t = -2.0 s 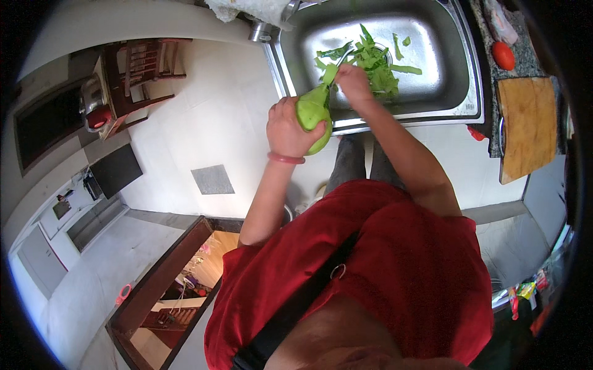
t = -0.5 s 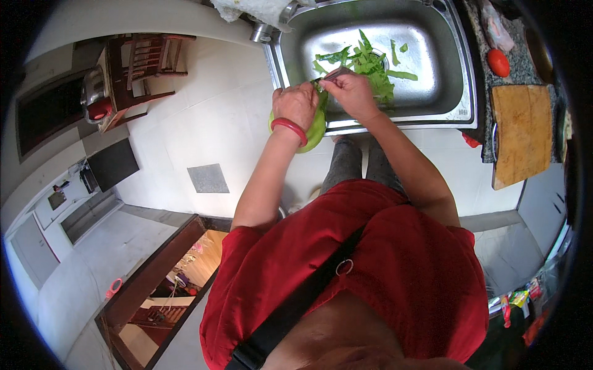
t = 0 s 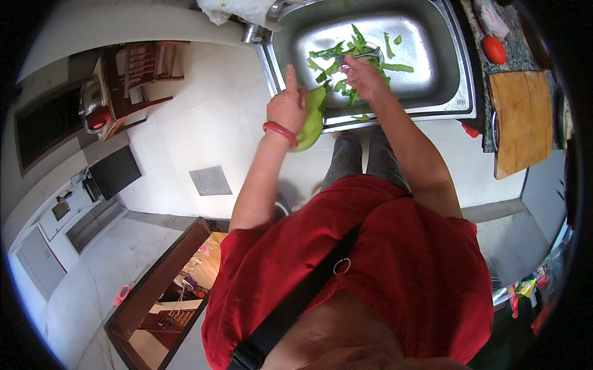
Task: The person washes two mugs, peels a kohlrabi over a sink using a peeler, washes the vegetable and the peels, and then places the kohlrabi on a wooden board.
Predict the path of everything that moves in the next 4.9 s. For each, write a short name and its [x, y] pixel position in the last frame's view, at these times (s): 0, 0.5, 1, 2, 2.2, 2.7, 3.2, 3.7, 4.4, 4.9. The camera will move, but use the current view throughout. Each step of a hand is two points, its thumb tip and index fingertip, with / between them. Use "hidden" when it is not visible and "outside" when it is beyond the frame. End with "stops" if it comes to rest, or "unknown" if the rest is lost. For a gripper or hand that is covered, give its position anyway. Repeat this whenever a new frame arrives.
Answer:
green pear-shaped vegetable: [310, 118] [297, 119] [306, 115] [306, 110] [306, 114] [306, 109] [304, 113] [307, 109] [303, 109] [301, 119]
metal peeler: [359, 55] [323, 75] [326, 72] [350, 64] [313, 78] [336, 68] [318, 93] [351, 68] [350, 64] [319, 83]
left hand: [302, 93]/[291, 75] [300, 130]/[274, 101] [314, 126]/[288, 99] [315, 128]/[296, 104] [315, 126]/[296, 107] [315, 126]/[297, 105] [312, 126]/[292, 105] [316, 129]/[300, 108] [312, 128]/[293, 106] [294, 118]/[278, 108]
right hand: [348, 56]/[344, 61] [315, 76]/[318, 80] [319, 73]/[321, 75] [345, 66]/[345, 72] [308, 85]/[311, 90] [328, 74]/[332, 78] [313, 97]/[311, 101] [347, 69]/[348, 75] [344, 66]/[343, 72] [314, 87]/[311, 94]

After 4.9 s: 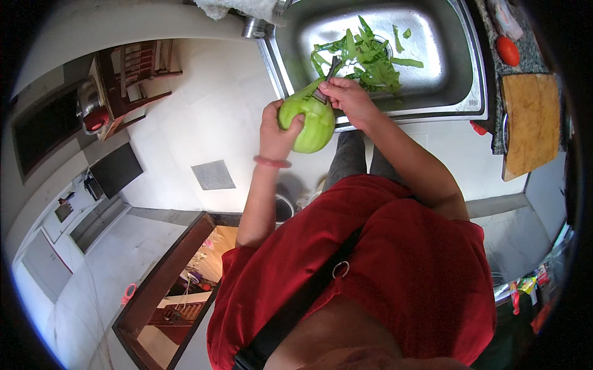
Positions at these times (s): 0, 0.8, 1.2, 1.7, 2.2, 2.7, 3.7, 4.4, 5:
metal peeler: [327, 80] [343, 61] [324, 72] [396, 40] [483, 71] outside [414, 12] [531, 91] [533, 94]
left hand: [301, 118]/[283, 106] [320, 128]/[295, 106] [321, 126]/[295, 103] [318, 123]/[293, 102] [314, 122]/[290, 103] [315, 121]/[293, 106] [315, 121]/[291, 105] [310, 120]/[287, 104] [292, 118]/[277, 109]
right hand: [323, 85]/[319, 92] [338, 65]/[337, 71] [312, 78]/[317, 83] [385, 53]/[386, 54] [479, 65]/[479, 60] outside outside [530, 80]/[530, 75] [315, 73]/[314, 83]

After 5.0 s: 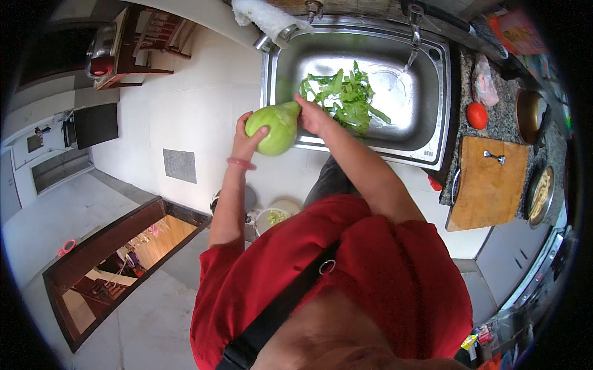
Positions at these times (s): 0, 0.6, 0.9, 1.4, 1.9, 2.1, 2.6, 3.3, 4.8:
green pear-shaped vegetable: [272, 128] [370, 80] [401, 77] [409, 79] [408, 84] [408, 91] [450, 130] [498, 200] [499, 199]
left hand: [262, 126]/[254, 116] [340, 67]/[363, 72] [374, 59]/[394, 65] [388, 60]/[406, 68] [379, 64]/[396, 69] [378, 69]/[395, 72] [412, 97]/[421, 99] [482, 201]/[483, 185] [309, 93]/[301, 85]
right hand: [296, 98]/[293, 106] [398, 55]/[395, 56] [429, 61]/[430, 63] [431, 65]/[433, 65] [408, 77]/[415, 73] [392, 90]/[401, 83] [448, 127]/[450, 121] [514, 205]/[503, 194] [388, 71]/[387, 67]

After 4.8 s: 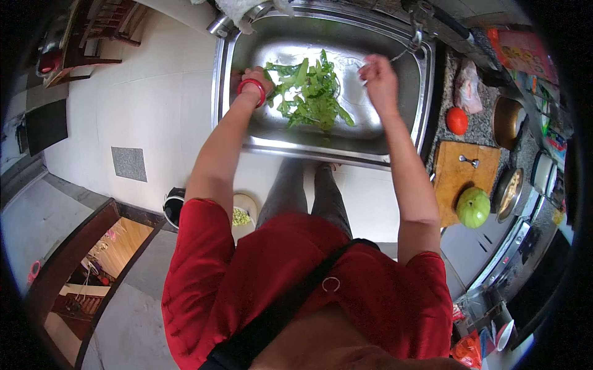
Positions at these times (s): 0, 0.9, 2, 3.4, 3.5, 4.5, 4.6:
large bunch of green peels: [309, 94] [314, 113] [303, 123] [226, 196] [227, 200] [236, 216] [236, 216]
left hand: [272, 83]/[262, 73] [291, 105]/[298, 80] [288, 114]/[286, 111] [276, 269]/[279, 264] [276, 271]/[279, 266] [259, 278]/[261, 272] [258, 277]/[260, 271]
right hand: [371, 67]/[369, 63] [338, 104]/[331, 84] [299, 129]/[299, 123] [212, 245]/[213, 242] [213, 246]/[214, 242] [209, 252]/[209, 250] [209, 251]/[209, 250]

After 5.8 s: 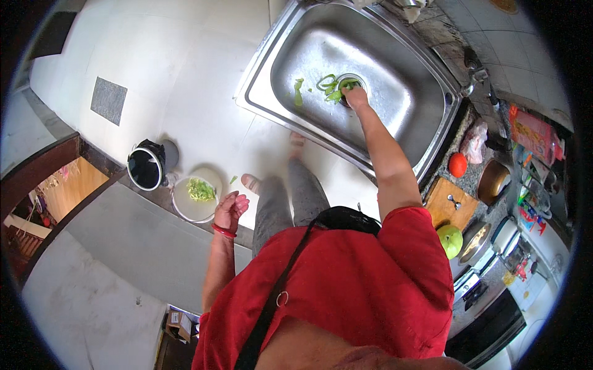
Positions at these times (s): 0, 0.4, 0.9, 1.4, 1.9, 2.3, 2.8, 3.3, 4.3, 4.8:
round metal sink strainer: [349, 88] [349, 88] [349, 88] [349, 88] [349, 88] [349, 88] [347, 90] [349, 90] [379, 109] [378, 108]
small clump of green peel scraps: [335, 89] [330, 86] [349, 87] [349, 87] [349, 87] [349, 87] [345, 88] [348, 88] [379, 106] [377, 106]
left hand: [231, 197]/[237, 193] [241, 195]/[246, 192] [243, 196]/[248, 192] [242, 202]/[247, 198] [245, 197]/[249, 193] [248, 196]/[252, 192] [249, 199]/[253, 195] [248, 203]/[251, 199] [331, 86]/[330, 83] [335, 89]/[334, 88]
right hand: [344, 88]/[350, 92] [327, 90]/[329, 71] [335, 103]/[327, 98] [320, 95]/[316, 89] [326, 104]/[324, 98] [354, 86]/[355, 83] [358, 95]/[366, 88] [361, 92]/[366, 87] [381, 118]/[379, 118] [377, 117]/[378, 118]

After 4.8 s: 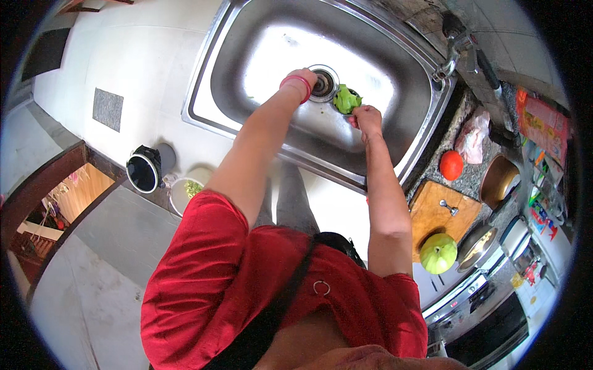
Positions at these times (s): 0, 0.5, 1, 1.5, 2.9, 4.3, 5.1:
round metal sink strainer: [347, 102] [335, 91] [334, 90] [333, 95] hidden hidden hidden
small clump of green peel scraps: [346, 99] [334, 88] [331, 85] [317, 86] [278, 81] [167, 212] [198, 189]
left hand: [307, 83]/[307, 82] [330, 94]/[332, 87] [328, 91]/[334, 87] [312, 75]/[334, 73] [268, 67]/[285, 59] [158, 209]/[164, 197] [199, 190]/[195, 190]
right hand: [355, 110]/[356, 110] [345, 100]/[346, 102] [363, 89]/[350, 89] [341, 94]/[352, 82] [362, 74]/[342, 63] [353, 101]/[354, 102] [412, 93]/[425, 87]

